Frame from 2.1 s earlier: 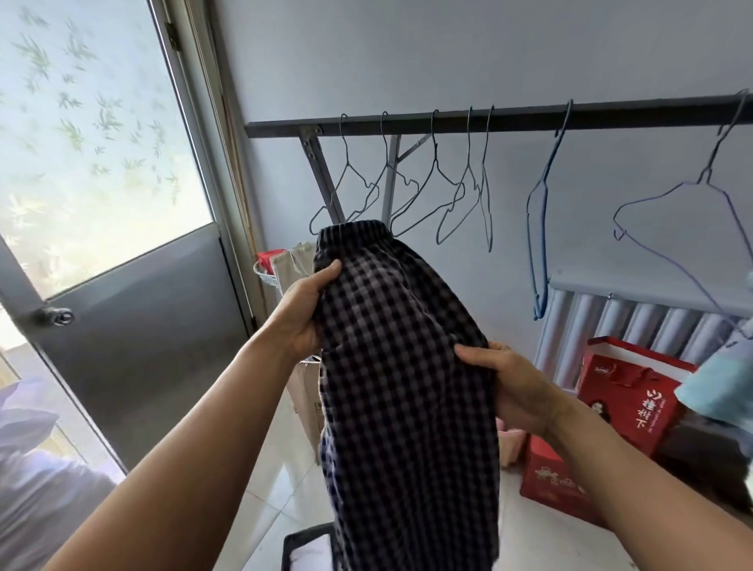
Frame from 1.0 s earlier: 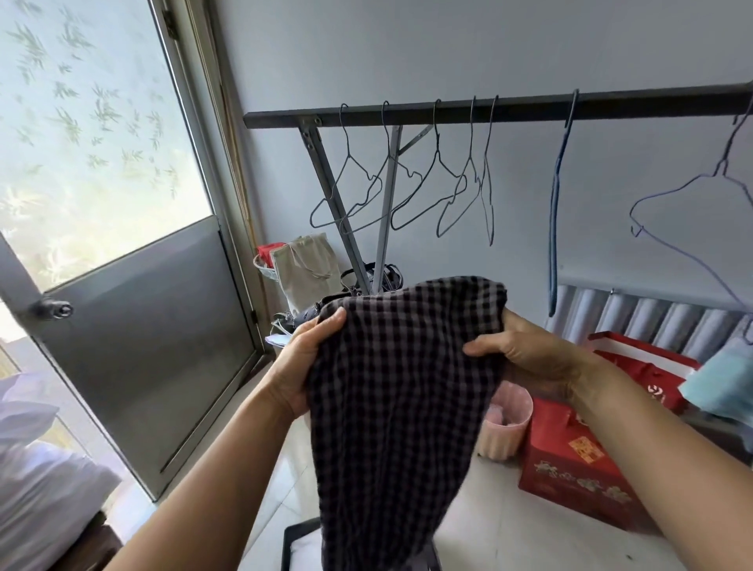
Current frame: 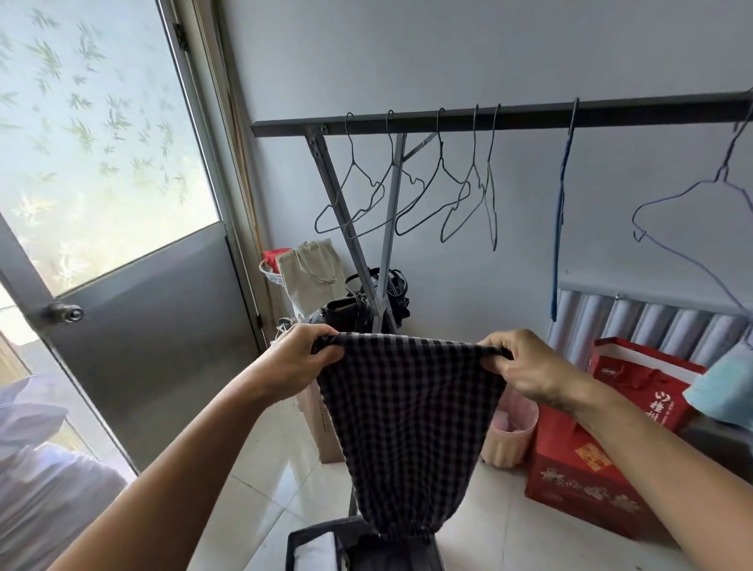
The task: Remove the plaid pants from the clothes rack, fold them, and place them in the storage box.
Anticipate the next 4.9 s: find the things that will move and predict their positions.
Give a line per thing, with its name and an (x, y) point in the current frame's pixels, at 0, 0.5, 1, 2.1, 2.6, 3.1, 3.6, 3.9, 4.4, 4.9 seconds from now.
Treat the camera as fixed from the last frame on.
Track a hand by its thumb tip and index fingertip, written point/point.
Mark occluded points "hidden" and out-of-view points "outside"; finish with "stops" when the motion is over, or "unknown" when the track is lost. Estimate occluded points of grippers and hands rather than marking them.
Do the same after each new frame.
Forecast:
dark plaid pants: (409, 424) (420, 428) (430, 416) (390, 391) (359, 394) (318, 376) (311, 390) (318, 397) (331, 428) (352, 493)
left hand: (344, 348)/(349, 353) (330, 321)/(350, 332) (333, 363)/(379, 360) (343, 372)/(342, 346) (311, 358)/(314, 332) (275, 342)/(273, 341) (250, 336)/(286, 361) (283, 382)/(285, 395) (298, 410)/(302, 419) (323, 472)/(321, 479)
right hand: (477, 359)/(469, 365) (482, 309)/(458, 326) (475, 282)/(444, 303) (429, 343)/(461, 288) (406, 338)/(406, 336) (368, 305)/(361, 328) (359, 320)/(340, 341) (361, 338)/(343, 363) (352, 419)/(352, 418) (369, 493)/(374, 489)

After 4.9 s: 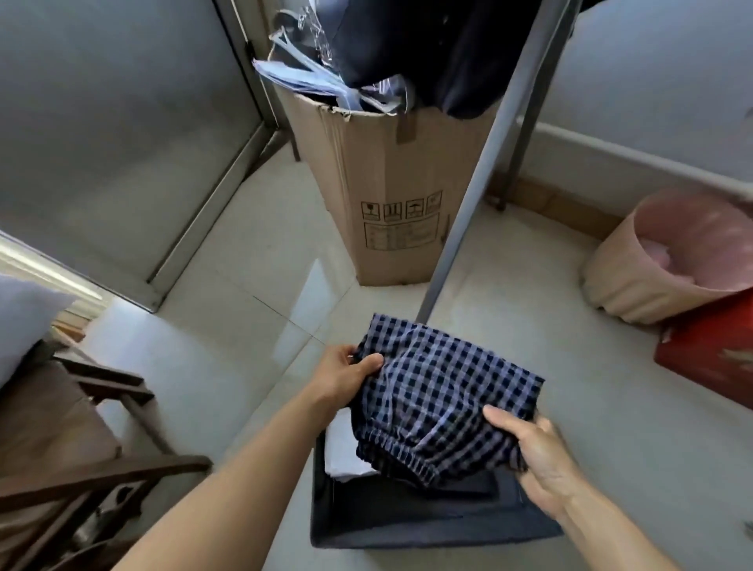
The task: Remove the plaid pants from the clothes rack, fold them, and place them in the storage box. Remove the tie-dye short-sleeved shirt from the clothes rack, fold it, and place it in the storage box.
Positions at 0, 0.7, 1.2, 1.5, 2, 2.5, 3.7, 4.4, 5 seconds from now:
dark plaid pants: (441, 400) (451, 453) (459, 444) (453, 443) (454, 426) (454, 426) hidden hidden hidden
left hand: (382, 355)/(377, 363) (436, 397)/(429, 396) (447, 396)/(448, 385) (455, 433)/(459, 405) (479, 443)/(471, 424) (579, 457)/(574, 440) unknown
right hand: (479, 412)/(483, 395) (474, 487)/(474, 488) (460, 475)/(455, 474) (462, 473)/(454, 485) (487, 456)/(475, 471) (593, 457)/(573, 476) unknown

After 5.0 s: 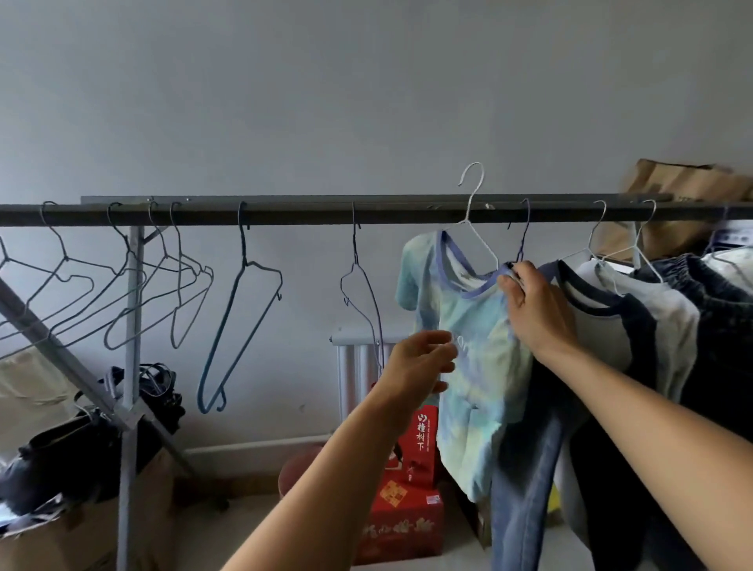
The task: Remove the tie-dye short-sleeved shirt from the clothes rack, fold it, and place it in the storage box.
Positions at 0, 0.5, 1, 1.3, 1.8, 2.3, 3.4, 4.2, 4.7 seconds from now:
tie-dye short-sleeved shirt: (473, 353) (495, 450) (496, 464) (474, 451) (459, 458) (410, 463) (341, 448) (323, 502) (166, 561)
white wire hanger: (468, 230) (475, 290) (465, 308) (450, 309) (406, 300) (431, 325) (459, 240) (422, 275) (422, 275)
left hand: (452, 347)/(454, 338) (414, 313)/(411, 297) (407, 320)/(411, 327) (416, 301)/(414, 315) (364, 297)/(365, 308) (397, 325)/(400, 338) (368, 322)/(370, 332) (325, 346)/(323, 355) (198, 383)/(216, 419)
right hand: (507, 275)/(512, 283) (565, 322)/(551, 325) (559, 345)/(545, 348) (553, 331)/(540, 349) (568, 341)/(593, 382) (543, 321)/(540, 321) (531, 232)/(531, 244) (354, 364)/(346, 357) (240, 412)/(233, 423)

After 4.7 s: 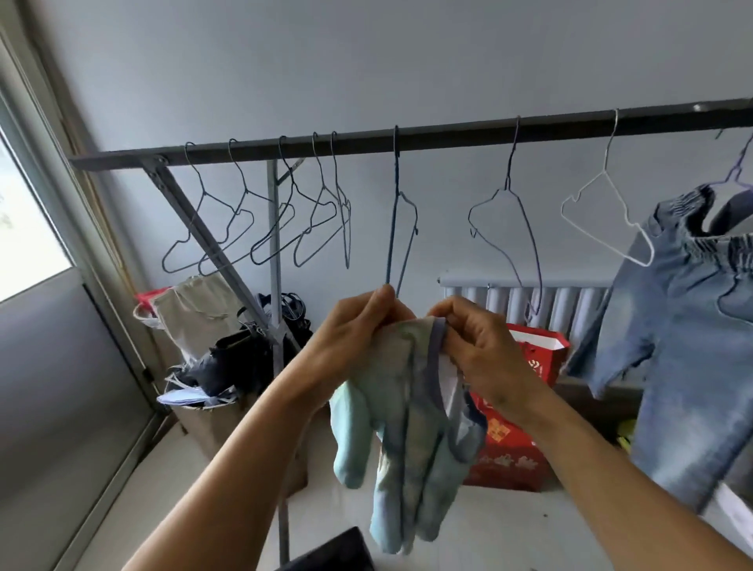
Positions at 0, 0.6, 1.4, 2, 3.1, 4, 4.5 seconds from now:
tie-dye short-sleeved shirt: (406, 430) (358, 438) (326, 429) (328, 442) (328, 428) (270, 409) (269, 388)
left hand: (399, 293)/(414, 326) (322, 304)/(318, 322) (245, 325)/(247, 337) (248, 316)/(254, 332) (295, 313)/(307, 303) (279, 281)/(275, 303) (244, 270)/(242, 301)
right hand: (430, 323)/(423, 332) (381, 354)/(387, 358) (393, 329)/(403, 348) (387, 309)/(396, 324) (323, 320)/(321, 325) (359, 360)/(372, 373) (369, 308)/(368, 326)

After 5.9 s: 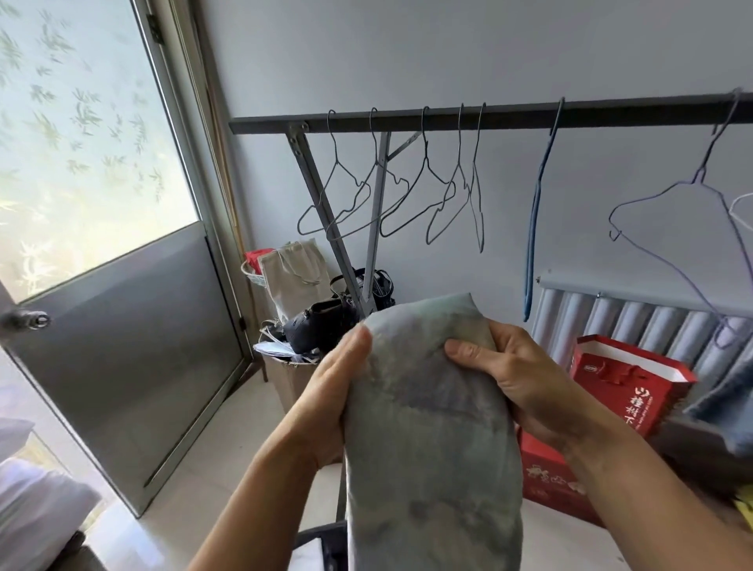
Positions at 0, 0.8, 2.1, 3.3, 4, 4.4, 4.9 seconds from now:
tie-dye short-sleeved shirt: (429, 436) (432, 431) (447, 405) (365, 450) (314, 409) (316, 439) (349, 527)
left hand: (375, 323)/(402, 326) (390, 346)/(380, 348) (402, 384)/(397, 323) (295, 372)/(327, 398) (271, 390)/(279, 393) (293, 419)/(299, 426) (327, 501)/(329, 505)
right hand: (446, 342)/(429, 340) (463, 354)/(456, 346) (480, 348)/(471, 356) (405, 350)/(387, 372) (330, 379)/(320, 386) (327, 431)/(314, 434) (357, 517)/(354, 519)

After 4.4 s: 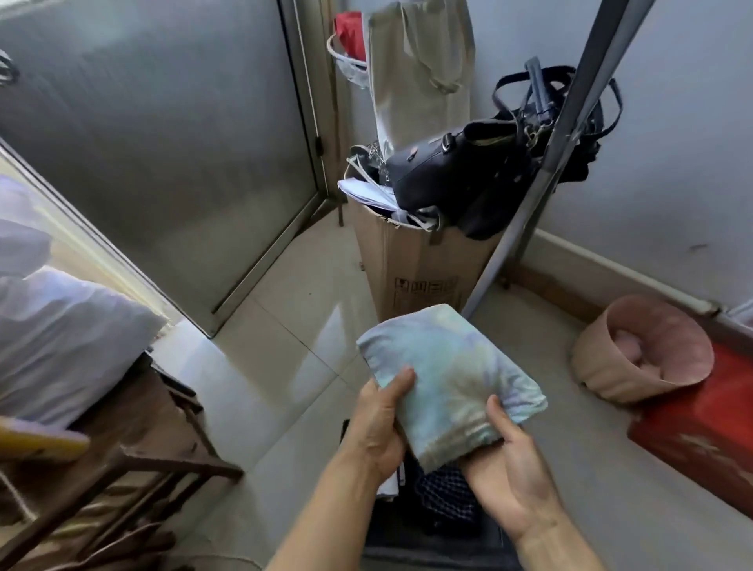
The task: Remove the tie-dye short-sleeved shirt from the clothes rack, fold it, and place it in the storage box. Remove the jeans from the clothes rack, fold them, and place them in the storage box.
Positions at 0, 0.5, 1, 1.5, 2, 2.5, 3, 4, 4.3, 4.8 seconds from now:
tie-dye short-sleeved shirt: (447, 383) (444, 457) (451, 486) (439, 473) (444, 478) (444, 478) hidden hidden hidden hidden
left hand: (427, 363)/(424, 360) (423, 425)/(424, 428) (431, 480)/(435, 469) (433, 477)/(423, 459) (482, 466)/(484, 457) (749, 568)/outside unknown
right hand: (484, 394)/(451, 381) (464, 461)/(457, 457) (470, 498)/(466, 491) (465, 491)/(472, 468) (491, 467)/(483, 456) outside unknown

